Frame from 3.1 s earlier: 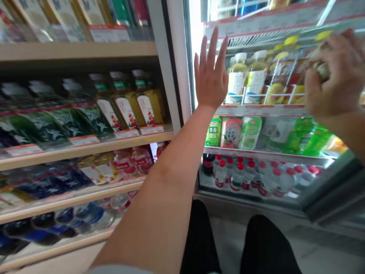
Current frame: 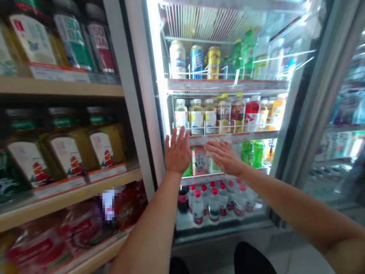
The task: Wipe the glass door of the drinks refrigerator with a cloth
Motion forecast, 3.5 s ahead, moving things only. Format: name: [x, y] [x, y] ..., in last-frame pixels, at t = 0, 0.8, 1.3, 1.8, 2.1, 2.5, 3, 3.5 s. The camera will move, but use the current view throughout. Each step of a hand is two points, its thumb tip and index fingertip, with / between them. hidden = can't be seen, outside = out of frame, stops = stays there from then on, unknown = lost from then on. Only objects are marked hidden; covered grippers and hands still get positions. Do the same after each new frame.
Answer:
small crumpled pale cloth: [216, 149] [252, 147] [282, 142] [283, 130] [245, 150] [228, 144] [203, 139] [204, 148]
right hand: [214, 152]/[206, 150] [252, 144]/[246, 140] [280, 141]/[277, 137] [279, 131]/[279, 125] [243, 152]/[237, 149] [228, 145]/[220, 141] [202, 142]/[193, 138] [202, 157]/[191, 150]

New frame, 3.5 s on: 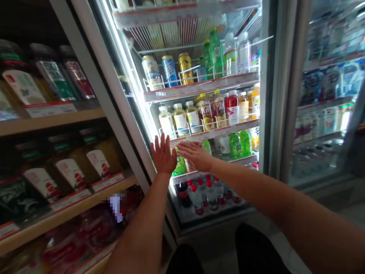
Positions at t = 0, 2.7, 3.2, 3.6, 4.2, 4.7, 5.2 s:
small crumpled pale cloth: [187, 149] hidden [192, 110] [185, 119] [165, 126] [183, 140] [193, 130]
right hand: [187, 158]/[175, 153] [219, 103]/[216, 90] [220, 106]/[214, 91] stops

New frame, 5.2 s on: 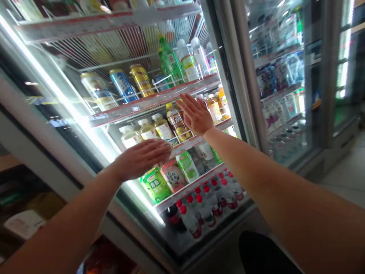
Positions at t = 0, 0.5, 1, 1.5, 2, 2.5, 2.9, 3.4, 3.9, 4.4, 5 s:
small crumpled pale cloth: [161, 149] [154, 114] [138, 120] [147, 160] [124, 173] [109, 153] [125, 147] [136, 133] [165, 155] [178, 163] [153, 128]
left hand: [156, 157]/[169, 155] [155, 128]/[165, 121] [145, 133]/[154, 123] [133, 162]/[149, 158] [116, 183]/[137, 177] [113, 167]/[127, 155] [128, 160]/[141, 150] [143, 146]/[154, 136] [158, 159]/[170, 154] [175, 167]/[186, 161] [158, 144]/[169, 135]

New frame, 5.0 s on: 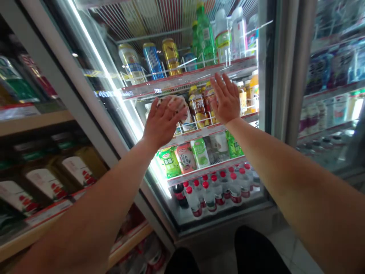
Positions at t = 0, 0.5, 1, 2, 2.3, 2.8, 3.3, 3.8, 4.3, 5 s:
small crumpled pale cloth: [177, 107] [181, 128] [195, 141] [178, 113] [184, 147] [163, 129] [147, 128] [149, 138] [173, 142] [192, 111]
left hand: [178, 124]/[191, 117] [178, 134]/[188, 130] [189, 142]/[200, 141] [177, 127]/[188, 124] [180, 150]/[189, 149] [163, 142]/[174, 138] [149, 141]/[162, 135] [147, 149]/[159, 144] [168, 146]/[180, 144] [194, 126]/[202, 123]

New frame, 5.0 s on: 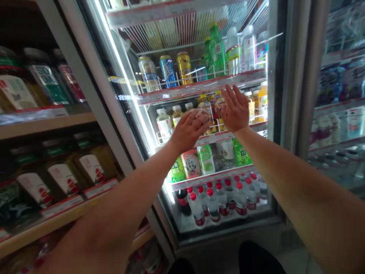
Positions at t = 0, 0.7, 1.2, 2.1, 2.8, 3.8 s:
small crumpled pale cloth: [202, 118] [170, 133] [155, 157] [187, 140] [194, 116] [213, 114]
left hand: [203, 132]/[211, 129] [170, 146]/[181, 145] [149, 165]/[162, 162] [185, 146]/[195, 144] [199, 130]/[208, 126] [205, 115]/[213, 113]

